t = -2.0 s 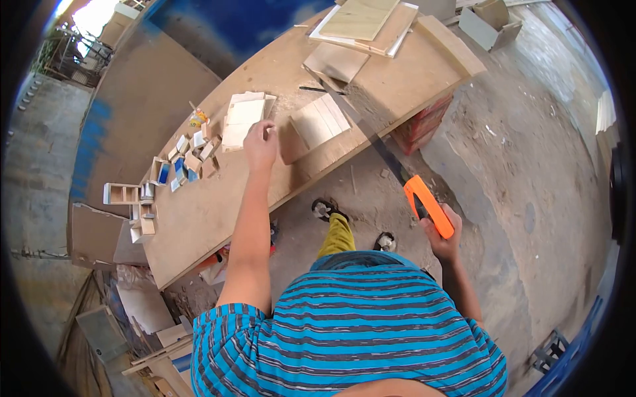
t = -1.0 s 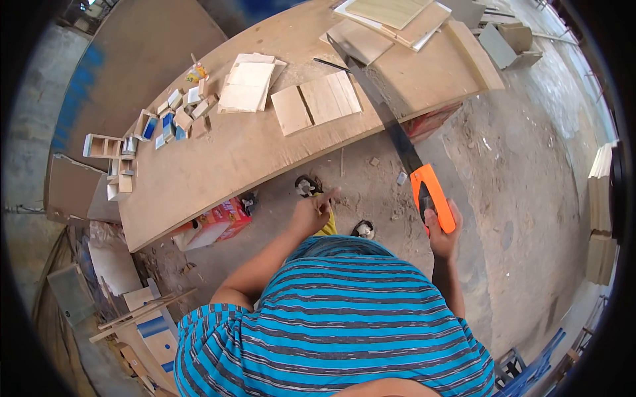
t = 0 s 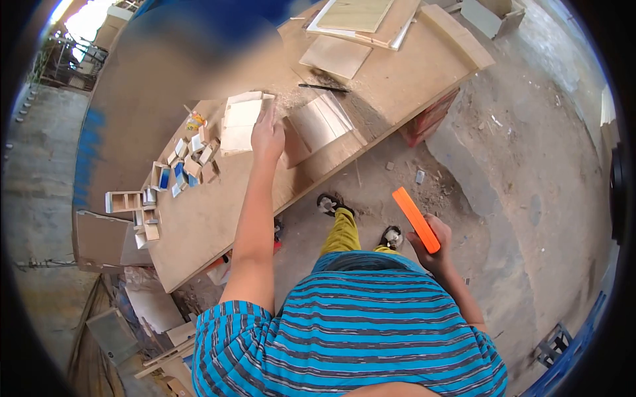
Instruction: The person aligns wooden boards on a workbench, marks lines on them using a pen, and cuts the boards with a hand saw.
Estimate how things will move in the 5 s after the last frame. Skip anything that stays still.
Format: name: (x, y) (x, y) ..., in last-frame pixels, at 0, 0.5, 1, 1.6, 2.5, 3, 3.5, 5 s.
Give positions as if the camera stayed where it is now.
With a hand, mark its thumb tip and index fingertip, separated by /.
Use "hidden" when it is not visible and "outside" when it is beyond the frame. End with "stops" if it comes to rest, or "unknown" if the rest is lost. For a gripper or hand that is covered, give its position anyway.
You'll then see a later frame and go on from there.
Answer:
hand saw with orange handle: (383, 172) (353, 167) (367, 169) (340, 179) (339, 188) (335, 184) (339, 182) (352, 179)
small rectangular plywood piece: (293, 142) (297, 138) (298, 138) (303, 145) (299, 149) (302, 144) (306, 141) (304, 147)
left hand: (279, 122)/(274, 106) (283, 131)/(278, 115) (288, 132)/(280, 119) (297, 143)/(285, 126) (283, 138)/(274, 121) (291, 161)/(285, 157) (291, 156)/(286, 152) (309, 175)/(287, 124)
right hand: (406, 235)/(417, 231) (382, 234)/(392, 228) (392, 237)/(402, 231) (365, 243)/(374, 234) (356, 253)/(367, 246) (363, 246)/(371, 243) (370, 243)/(380, 242) (375, 243)/(383, 238)

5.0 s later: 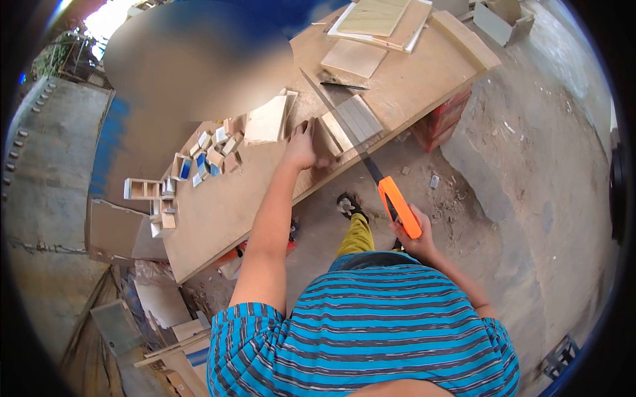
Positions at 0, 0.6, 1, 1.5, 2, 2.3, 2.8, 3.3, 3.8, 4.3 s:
hand saw with orange handle: (370, 164) (370, 167) (364, 171) (355, 175) (355, 180) (354, 175) (356, 177) (351, 174) (345, 156) (347, 160)
left hand: (329, 165)/(309, 117) (326, 166)/(312, 116) (325, 163)/(312, 117) (325, 159)/(318, 124) (331, 164)/(314, 134) (314, 147)/(312, 137) (319, 156)/(311, 140) (328, 163)/(319, 124) stops
right hand: (391, 225)/(398, 221) (388, 227)/(400, 224) (381, 233)/(393, 227) (375, 240)/(383, 229) (375, 238)/(385, 237) (379, 235)/(388, 235) (381, 239)/(389, 238) (366, 241)/(380, 241) (362, 224)/(369, 223) (357, 224)/(366, 223)

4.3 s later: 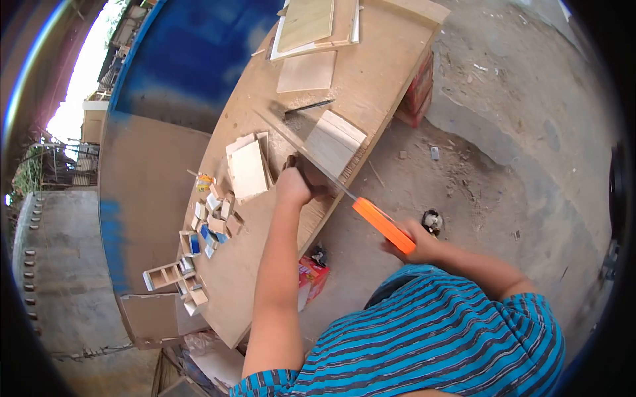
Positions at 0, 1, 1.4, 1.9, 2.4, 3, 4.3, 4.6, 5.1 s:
hand saw with orange handle: (342, 188) (357, 194) (344, 194) (328, 182) (308, 165) (436, 166) (477, 171) (487, 181) (475, 188)
larger plywood board with marked lines: (332, 146) (332, 146) (332, 146) (332, 146) (332, 146) (332, 146) (326, 164) (347, 165) (374, 102)
small rectangular plywood piece: (314, 177) (314, 176) (312, 177) (312, 178) (306, 181) (309, 176) (285, 110) stops
left hand: (325, 191)/(301, 155) (324, 187)/(298, 158) (326, 189)/(308, 160) (325, 195)/(309, 159) (320, 189)/(315, 163) (323, 193)/(286, 153) (319, 144)/(351, 146) (318, 166)/(374, 154) (379, 136)/(354, 82)
right hand: (377, 248)/(386, 242) (389, 248)/(397, 245) (381, 255)/(389, 248) (363, 242)/(371, 235) (342, 227)/(351, 220) (485, 252)/(490, 250) (476, 258)/(478, 263) (475, 267)/(477, 272) (459, 277)/(467, 280)

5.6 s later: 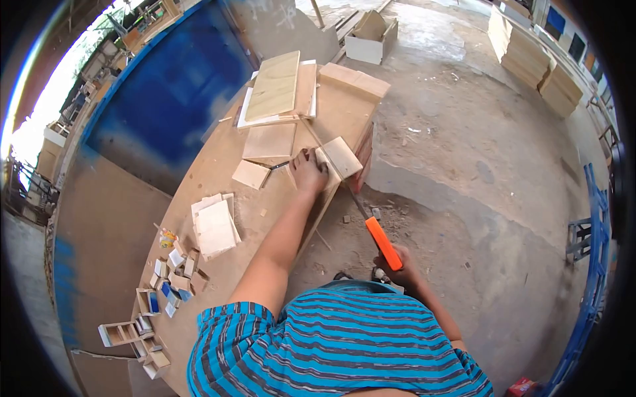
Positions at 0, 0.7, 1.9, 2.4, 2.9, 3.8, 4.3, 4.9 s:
hand saw with orange handle: (359, 205) (353, 205) (355, 197) (373, 222) (363, 198) (378, 236) (386, 221) (363, 193)
left hand: (325, 166)/(311, 150) (327, 165)/(315, 148) (326, 162)/(313, 147) (330, 166)/(320, 152) (331, 165)/(322, 153) (327, 164)/(318, 151) (321, 156)/(314, 146) (318, 153)/(316, 146)
right hand: (374, 262)/(381, 259) (362, 264)/(373, 259) (367, 254)/(373, 250) (388, 280)/(396, 277) (378, 255)/(383, 253) (394, 289)/(400, 286) (407, 269)/(413, 271) (389, 243)/(396, 247)

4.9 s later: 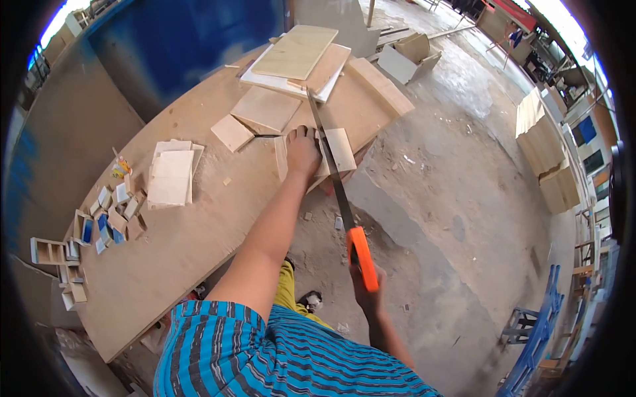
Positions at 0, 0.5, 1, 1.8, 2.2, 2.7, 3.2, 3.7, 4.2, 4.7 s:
hand saw with orange handle: (345, 206) (338, 190) (339, 192) (346, 231) (349, 224) (349, 223) (342, 206) (353, 218) (349, 213) (341, 199)
larger plywood board with marked lines: (317, 154) (316, 154) (316, 154) (318, 165) (319, 163) (320, 164) (316, 159) (317, 158) (317, 159) (320, 166)
left hand: (314, 142)/(314, 133) (315, 141)/(312, 130) (316, 141)/(312, 131) (315, 149)/(314, 143) (322, 155)/(316, 141) stops
right hand: (350, 270)/(356, 277) (341, 251)/(349, 260) (342, 250)/(349, 261) (344, 292)/(351, 301) (352, 287)/(358, 296) (352, 286)/(358, 293) (342, 269)/(351, 277) (361, 277)/(366, 286) (354, 272)/(363, 282) (345, 259)/(353, 269)

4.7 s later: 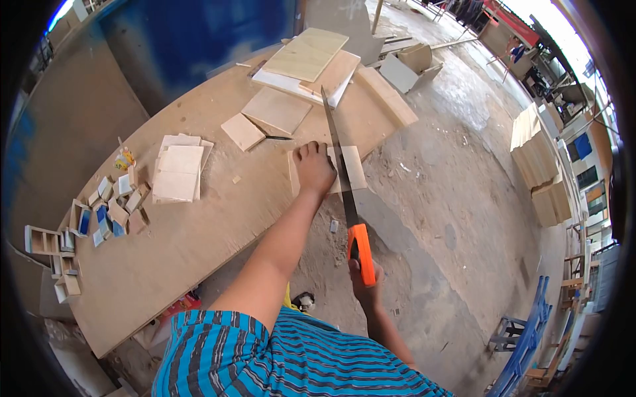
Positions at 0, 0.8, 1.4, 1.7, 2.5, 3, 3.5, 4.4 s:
hand saw with orange handle: (349, 203) (334, 211) (363, 274) (357, 271) (339, 224) (332, 208) (333, 211) (331, 205)
larger plywood board with marked lines: (328, 171) (308, 177) stops
left hand: (328, 160)/(324, 147) (310, 175)/(304, 157) (308, 173)/(301, 157) (308, 175)/(301, 158) (311, 175)/(305, 159) (309, 172)/(302, 158) stops
right hand: (350, 261)/(357, 270) (340, 265)/(347, 273) (376, 330)/(380, 338) (366, 325)/(374, 332) (350, 281)/(358, 290) (344, 263)/(348, 275) (343, 264)/(348, 269) (342, 261)/(350, 266)

